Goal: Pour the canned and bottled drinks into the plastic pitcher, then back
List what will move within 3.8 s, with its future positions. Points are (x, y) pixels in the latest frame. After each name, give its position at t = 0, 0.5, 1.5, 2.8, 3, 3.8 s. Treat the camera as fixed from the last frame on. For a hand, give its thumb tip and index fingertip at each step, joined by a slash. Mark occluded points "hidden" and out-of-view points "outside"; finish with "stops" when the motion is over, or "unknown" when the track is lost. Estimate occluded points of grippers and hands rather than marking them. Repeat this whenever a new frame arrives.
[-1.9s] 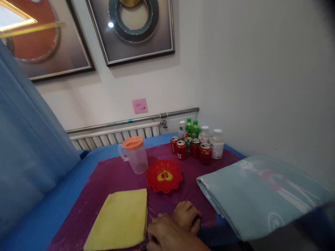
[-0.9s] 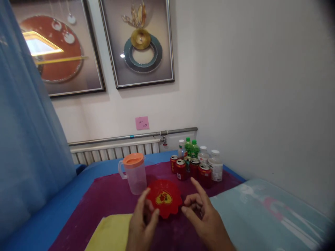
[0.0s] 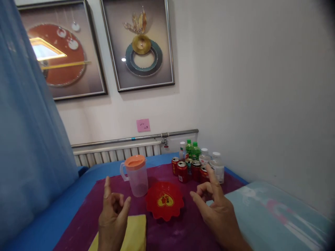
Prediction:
clear plastic pitcher: (138, 178) (138, 178) (120, 200) (135, 222) (137, 225) (135, 241)
orange pitcher lid: (135, 162) (135, 162) (142, 208) (157, 234) (158, 233) (162, 247)
left hand: (129, 194)/(104, 179) (120, 177)/(113, 175) (122, 179)/(120, 180) unknown
right hand: (196, 188)/(202, 163) (189, 194)/(191, 174) (178, 214)/(171, 196) (165, 244)/(162, 231) (164, 245)/(163, 233) (165, 240)/(159, 233)

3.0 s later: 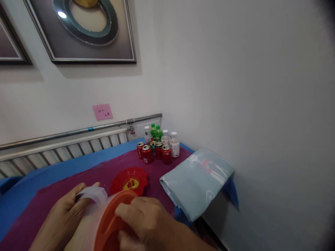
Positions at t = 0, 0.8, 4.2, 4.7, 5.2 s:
clear plastic pitcher: (89, 225) (86, 243) (99, 170) (99, 168) (96, 169)
orange pitcher lid: (113, 223) (120, 233) (191, 162) stops
left hand: (89, 192)/(95, 186) (93, 194)/(93, 196) (86, 165)/(83, 167) (82, 166)/(79, 167) (78, 164)/(77, 165)
right hand: (118, 233)/(116, 222) (119, 227)/(112, 224) (147, 169)/(148, 170) (145, 176)/(146, 177) (143, 180)/(144, 180)

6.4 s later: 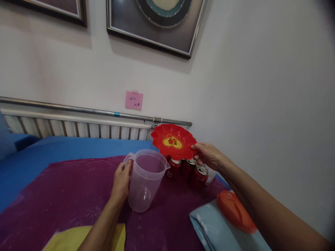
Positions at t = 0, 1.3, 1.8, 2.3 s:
red scalloped plastic plate: (173, 142) (152, 145) (153, 145) (156, 148)
right hand: (190, 147)/(191, 147) (174, 155)/(174, 143) stops

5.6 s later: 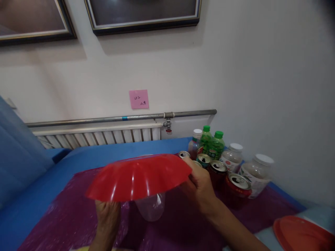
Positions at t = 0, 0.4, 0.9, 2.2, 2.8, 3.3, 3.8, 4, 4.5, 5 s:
clear plastic pitcher: (151, 207) (150, 200) (150, 192) (152, 187) (153, 195) (154, 200) (155, 205) (155, 208) stops
red scalloped plastic plate: (139, 177) (141, 169) (147, 157) (159, 150) (154, 166) (150, 178) stops
left hand: (115, 178)/(116, 177) (121, 174)/(120, 168) (125, 172)/(128, 173) (126, 174)/(128, 181) (126, 174)/(127, 179) unknown
right hand: (176, 166)/(177, 176) (174, 168)/(180, 181) (175, 162)/(180, 179) (185, 154)/(188, 172) (182, 160)/(187, 174) (177, 165)/(182, 175) stops

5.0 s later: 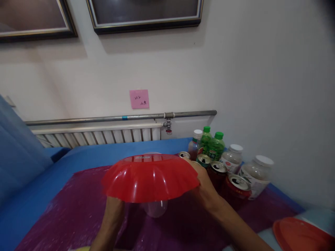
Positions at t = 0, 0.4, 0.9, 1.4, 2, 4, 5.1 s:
clear plastic pitcher: (155, 208) (155, 201) (155, 205) (155, 201) (135, 180) hidden hidden
red scalloped plastic plate: (151, 178) (158, 167) (159, 171) (161, 167) (176, 149) (164, 240) (164, 240)
red can with yellow characters: (192, 177) (192, 177) (192, 177) (192, 177) (192, 177) (193, 176) (170, 181)
left hand: (124, 173)/(125, 171) (128, 175)/(130, 181) (128, 174)/(130, 176) (129, 174)/(130, 178) (107, 168)/(109, 173) unknown
right hand: (177, 165)/(181, 175) (182, 161)/(182, 173) (182, 161)/(182, 172) (183, 161)/(183, 173) (197, 151)/(198, 168) (194, 176)/(192, 167) (171, 196)/(166, 176)

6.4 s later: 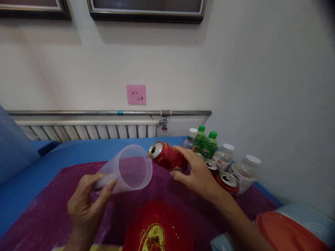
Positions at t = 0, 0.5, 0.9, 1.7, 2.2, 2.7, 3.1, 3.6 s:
clear plastic pitcher: (126, 171) (135, 181) (136, 184) (135, 182) (134, 182) (135, 181) (135, 180) (133, 175)
red can with yellow characters: (168, 157) (161, 172) (157, 175) (155, 177) (156, 176) (157, 177) (161, 171) (163, 163)
left hand: (111, 181)/(106, 178) (124, 185)/(121, 182) (127, 186)/(123, 184) (127, 185)/(122, 182) (126, 185)/(123, 182) (126, 184)/(122, 182) (123, 184)/(119, 181) (105, 174)/(106, 177)
right hand: (175, 170)/(170, 147) (177, 178)/(163, 159) (175, 179)/(158, 164) (176, 180)/(157, 174) (175, 179)/(159, 170) (175, 181)/(159, 169) (176, 178)/(165, 160) (174, 174)/(173, 152)

